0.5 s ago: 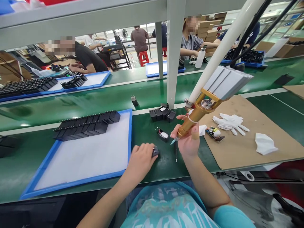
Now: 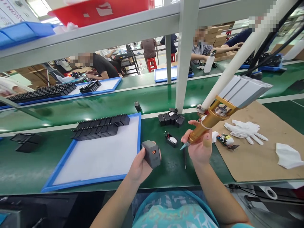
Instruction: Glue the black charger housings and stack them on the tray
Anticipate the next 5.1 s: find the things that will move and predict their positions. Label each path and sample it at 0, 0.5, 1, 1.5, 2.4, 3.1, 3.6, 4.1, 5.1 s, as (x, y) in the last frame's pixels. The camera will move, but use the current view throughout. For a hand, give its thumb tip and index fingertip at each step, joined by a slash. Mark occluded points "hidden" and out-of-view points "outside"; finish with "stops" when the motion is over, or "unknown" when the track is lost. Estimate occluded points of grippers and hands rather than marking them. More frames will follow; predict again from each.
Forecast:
gold glue dispenser: (213, 118) (202, 117) (194, 108) (190, 87) (208, 127) (206, 142) hidden hidden hidden
black charger housing: (152, 154) (147, 143) (121, 120) (125, 120) stops
black charger housing: (138, 107) (138, 107) (138, 107) (121, 93) (162, 160) (167, 164) (165, 162) stops
left hand: (145, 147)/(156, 145) (145, 143)/(144, 138) (122, 119)/(113, 111) (128, 103)/(126, 100) (161, 158)/(159, 150) (164, 160)/(166, 152) (168, 164)/(165, 154) (167, 164)/(163, 155) (170, 162)/(166, 152)
right hand: (207, 133)/(200, 123) (207, 133)/(199, 122) (207, 132)/(199, 121) (206, 132)/(198, 121) (199, 135)/(192, 126) (193, 139)/(188, 129) (195, 141)/(188, 128) (192, 140)/(183, 133) (187, 143)/(176, 134)

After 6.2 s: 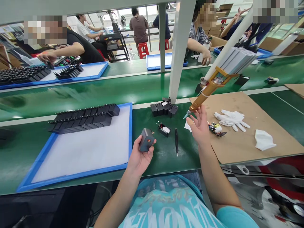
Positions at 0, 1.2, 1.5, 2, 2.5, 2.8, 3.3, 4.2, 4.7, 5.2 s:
gold glue dispenser: (210, 87) (211, 70) (211, 70) (211, 70) (211, 70) (211, 70) (211, 70) (207, 77) (198, 80) (195, 85)
black charger housing: (146, 140) (154, 148) (153, 150) (154, 152) (155, 151) (151, 150) (154, 153) (150, 152) (134, 152) (106, 119)
black tweezers: (176, 141) (170, 148) (169, 148) (174, 150) (172, 144) (178, 141) stops
left hand: (142, 135)/(151, 137) (155, 154)/(153, 140) (156, 157)/(154, 142) (156, 159)/(154, 144) (156, 157)/(156, 146) (155, 152)/(156, 141) (153, 156)/(157, 144) (150, 146)/(151, 141) (126, 142)/(135, 138) (115, 117)/(110, 107)
right hand: (187, 118)/(200, 103) (174, 150)/(166, 147) (172, 151)/(164, 148) (173, 153)/(166, 151) (181, 145)/(175, 142) (182, 141)/(178, 141) (199, 119)/(203, 106) (195, 98)/(202, 83) (190, 101)/(196, 89) (183, 108)/(189, 96)

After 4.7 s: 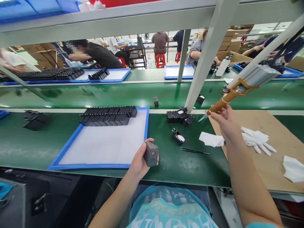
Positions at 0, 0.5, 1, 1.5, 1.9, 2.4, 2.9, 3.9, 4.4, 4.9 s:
gold glue dispenser: (230, 96) (231, 101) (242, 97) (248, 95) (248, 95) (250, 99) (243, 115) (245, 135) (242, 136) (228, 134)
black charger housing: (151, 154) (126, 119) (128, 119) stops
black charger housing: (156, 101) (156, 101) (162, 108) (165, 112) (164, 115) stops
black charger housing: (200, 99) (200, 99) (200, 99) (200, 99) (183, 93) (182, 92) (176, 160) (170, 160) (170, 160) (172, 159)
left hand: (147, 142)/(153, 141) (134, 118)/(131, 109) (150, 102)/(144, 93) (164, 118)/(164, 109) (180, 102)/(171, 91) (168, 106)/(164, 93) (169, 171)/(171, 147) (170, 162)/(167, 152) (169, 162)/(166, 154) (173, 161)/(173, 150)
right hand: (211, 113)/(218, 103) (204, 120)/(211, 108) (207, 120)/(212, 111) (209, 120)/(214, 110) (208, 120)/(212, 111) (208, 121)/(213, 112) (202, 125)/(201, 120) (215, 139)/(195, 126) (216, 140)/(196, 127) (210, 141)/(191, 126)

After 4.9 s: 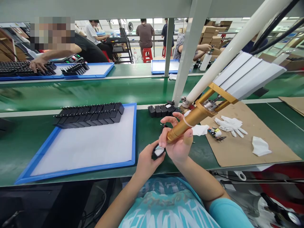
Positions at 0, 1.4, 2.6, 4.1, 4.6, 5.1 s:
gold glue dispenser: (198, 114) (209, 114) (214, 111) stops
black charger housing: (158, 151) (161, 143) (158, 147) (159, 149) (158, 154) (152, 147)
left hand: (162, 153)/(161, 143) (156, 146)/(159, 136) (150, 139)/(156, 138) (158, 151)/(153, 147) (157, 156)/(154, 152) (142, 143)/(152, 143)
right hand: (191, 128)/(175, 117) (208, 125)/(193, 118) (211, 122)/(201, 113) stops

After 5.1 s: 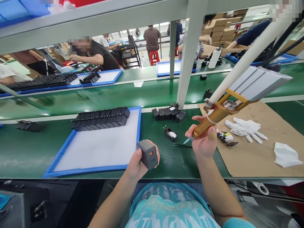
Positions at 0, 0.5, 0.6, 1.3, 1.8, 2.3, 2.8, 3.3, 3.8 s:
gold glue dispenser: (218, 114) (221, 116) (217, 116) (219, 114) (217, 117) (217, 116) (205, 116) (197, 118) (198, 117)
black charger housing: (148, 154) (122, 141) (98, 135) (74, 133) stops
black charger housing: (171, 134) (171, 134) (171, 134) (171, 134) (174, 132) (159, 149) (161, 150) (158, 150) (158, 150)
left hand: (141, 148)/(152, 148) (124, 140)/(121, 137) (105, 135)/(99, 135) (147, 141)/(139, 125) (179, 140)/(170, 120) (164, 157)/(159, 138) (162, 155)/(161, 142) (162, 153)/(158, 146) (161, 154)/(157, 146)
right hand: (212, 126)/(203, 119) (212, 127)/(204, 119) (211, 127)/(203, 119) (210, 127)/(201, 120) (208, 129)/(201, 122) (208, 129)/(200, 122) (196, 128)/(191, 122) (191, 130)/(179, 119) (191, 128)/(179, 119)

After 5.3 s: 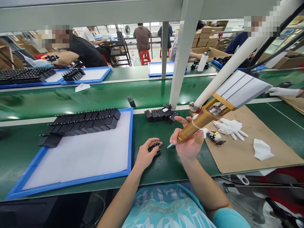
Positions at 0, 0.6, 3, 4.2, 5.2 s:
gold glue dispenser: (204, 118) (201, 120) (207, 118) (204, 116) (199, 122)
black charger housing: (154, 149) (157, 151) (58, 140) stops
black charger housing: (132, 102) (132, 102) hidden (157, 153) (156, 156)
right hand: (202, 128)/(187, 120) (203, 129)/(188, 122) (202, 127)/(190, 118) (198, 129)/(188, 121) (193, 134)/(179, 121)

